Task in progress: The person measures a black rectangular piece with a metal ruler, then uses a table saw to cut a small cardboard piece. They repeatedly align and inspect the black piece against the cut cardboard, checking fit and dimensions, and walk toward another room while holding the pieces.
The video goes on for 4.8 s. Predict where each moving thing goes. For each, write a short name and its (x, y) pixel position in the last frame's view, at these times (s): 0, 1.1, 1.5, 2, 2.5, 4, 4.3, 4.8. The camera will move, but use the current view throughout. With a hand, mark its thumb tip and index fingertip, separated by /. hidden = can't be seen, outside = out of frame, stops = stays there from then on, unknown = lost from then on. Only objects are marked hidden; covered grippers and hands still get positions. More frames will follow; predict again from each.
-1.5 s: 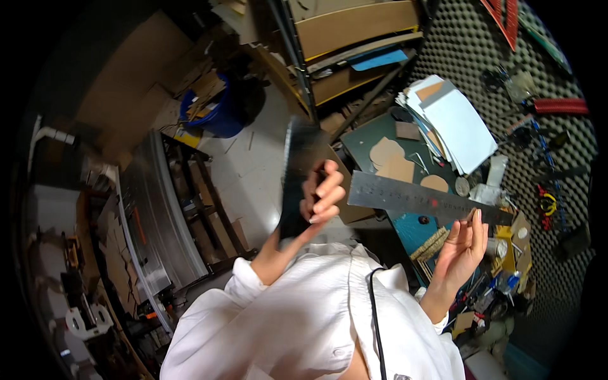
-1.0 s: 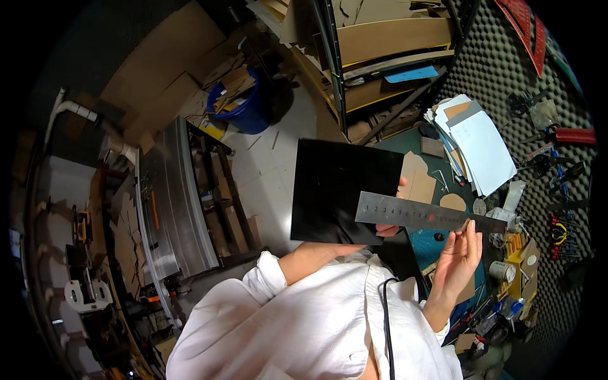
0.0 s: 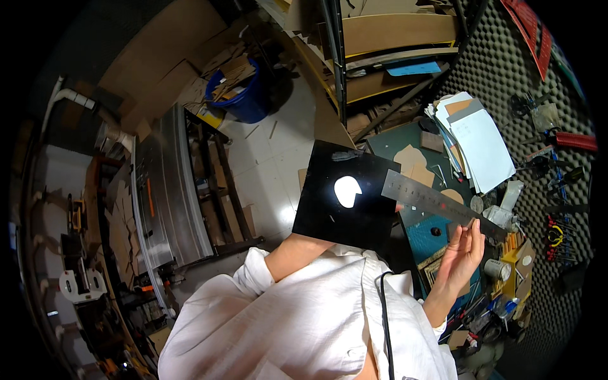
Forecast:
glossy black square plate: (348, 196) (382, 203) (379, 201) (382, 195) (424, 192) (480, 214) (483, 215) (389, 188)
steel ruler: (445, 206) (441, 216) (436, 215) (433, 214) (430, 213) (440, 221) (444, 221) (448, 196)
left hand: (388, 203)/(391, 182) (328, 173)/(369, 170) (326, 179)/(366, 179) (320, 181)/(360, 175) (313, 173)/(350, 170) (316, 175)/(349, 170) (323, 174)/(356, 167) (341, 168)/(349, 167)
right hand: (480, 224)/(475, 227) (485, 237)/(488, 228) (484, 231)/(489, 218) (483, 229)/(486, 222) (484, 227)/(488, 222) (487, 236)/(499, 225) (491, 235)/(499, 223) (468, 212)/(464, 212)

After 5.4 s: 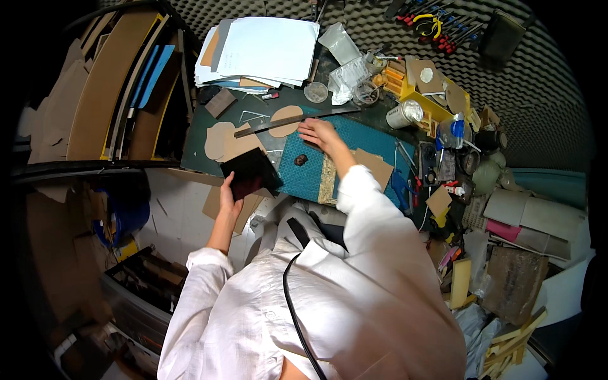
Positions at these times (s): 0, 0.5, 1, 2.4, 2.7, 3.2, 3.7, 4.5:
glossy black square plate: (251, 173) (270, 160) (260, 176) hidden hidden hidden hidden hidden
square brown cardboard piece: (373, 169) (370, 178) (336, 168) (191, 349) (191, 358) stops
left hand: (232, 172)/(237, 167) (266, 161)/(253, 157) (236, 235)/(238, 230) (202, 370)/(197, 367) (206, 372)/(197, 368) stops
right hand: (307, 120)/(303, 121) (376, 184)/(387, 190) (368, 165)/(361, 159) (193, 343)/(192, 338) (213, 364)/(207, 357) outside/(234, 373) stops

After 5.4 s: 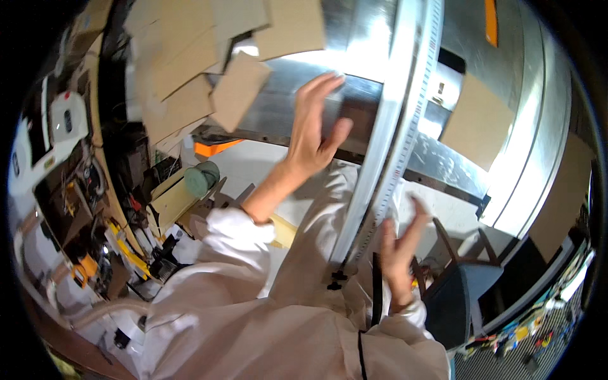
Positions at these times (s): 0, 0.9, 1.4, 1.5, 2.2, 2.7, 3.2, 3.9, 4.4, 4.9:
square brown cardboard piece: (477, 123) (456, 103) (459, 106) (444, 97) (428, 63) (432, 28) (434, 4) outside hidden hidden
left hand: (351, 123)/(338, 80) (225, 147)/(220, 147) (443, 161)/(451, 120) (438, 140)/(444, 94) (416, 98)/(423, 55) (422, 64)/(427, 24) (426, 35)/outside outside unknown
right hand: (386, 219)/(413, 199) (439, 152)/(462, 125) (521, 152)/(537, 143) (523, 149)/(538, 139) (517, 149)/(532, 137) (514, 150)/(529, 138) (512, 152)/(528, 139) (515, 156)/(530, 142) (515, 159)/(529, 143) (514, 162)/(528, 146)

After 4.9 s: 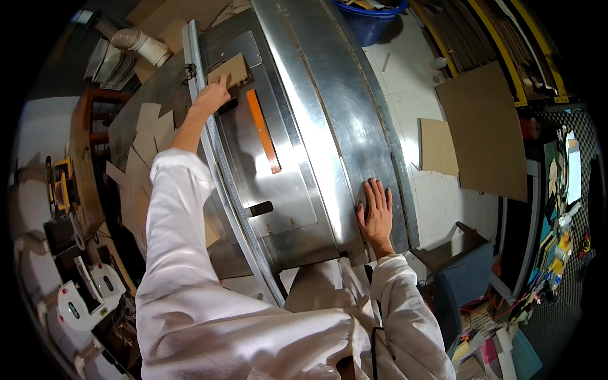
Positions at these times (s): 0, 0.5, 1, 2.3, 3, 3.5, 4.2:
square brown cardboard piece: (228, 73) (292, 206) (267, 183) (240, 112) (233, 80) (276, 187) (331, 291)
left hand: (225, 93)/(222, 76) (268, 220)/(286, 208) (276, 207)/(258, 178) (248, 134)/(232, 107) (234, 99)/(228, 78) (239, 195)/(246, 186) (220, 287)/(224, 281)
right hand: (363, 205)/(368, 183) (362, 201)/(368, 180) (362, 200)/(367, 179) (363, 202)/(367, 181) (365, 204)/(370, 183) (346, 209)/(343, 194) (345, 302)/(345, 288)

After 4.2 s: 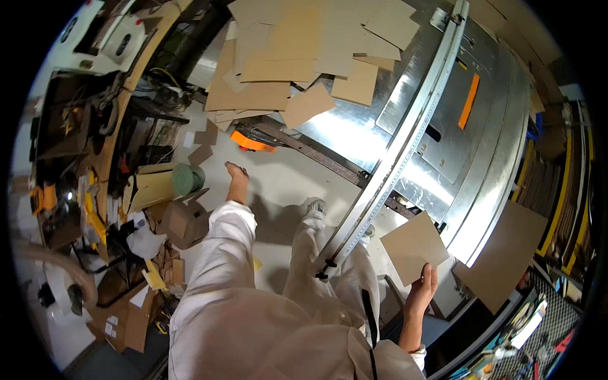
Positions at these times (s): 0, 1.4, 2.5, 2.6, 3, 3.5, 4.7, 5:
glossy black square plate: hidden (514, 367) (505, 338) (506, 340) outside outside outside outside
square brown cardboard piece: (414, 248) (473, 372) (489, 370) (490, 370) (502, 375) outside outside outside
left hand: (227, 158)/(237, 157) (464, 373)/(486, 369) (494, 324)/(508, 322) (496, 326)/(510, 323) (508, 367)/(517, 368) (506, 376)/(518, 376) outside outside
right hand: (430, 266)/(427, 254) outside/(476, 363) (483, 379)/(491, 365) (485, 379)/(493, 364) (503, 379)/(507, 365) outside/(512, 368) outside/(504, 379) outside/(505, 379)

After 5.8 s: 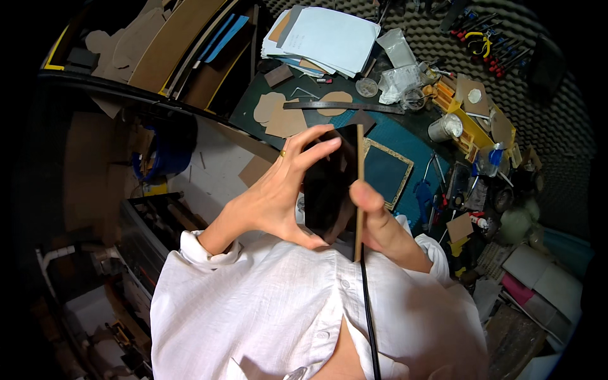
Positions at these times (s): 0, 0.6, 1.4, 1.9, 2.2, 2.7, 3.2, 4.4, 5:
glossy black square plate: (332, 188) (365, 193) (370, 181) (366, 169) (363, 165) (363, 162) (361, 162) (297, 193) (355, 197)
square brown cardboard piece: (360, 190) hidden hidden hidden hidden hidden hidden (349, 172) (369, 208)
left hand: (328, 240)/(337, 140) (327, 266)/(324, 132) (312, 237)/(296, 117) (321, 245)/(276, 107) (327, 243)/(289, 103) (322, 229)/(298, 103) (322, 231)/(295, 108) (319, 269)/(319, 98) (352, 251)/(391, 117)
right hand: (352, 184)/(323, 158) (442, 180)/(371, 147) (455, 168)/(326, 146) (441, 149)/(324, 134) (435, 142)/(336, 126) (436, 141)/(338, 125) (420, 138)/(343, 122) (386, 162)/(327, 139) (382, 172)/(328, 134)

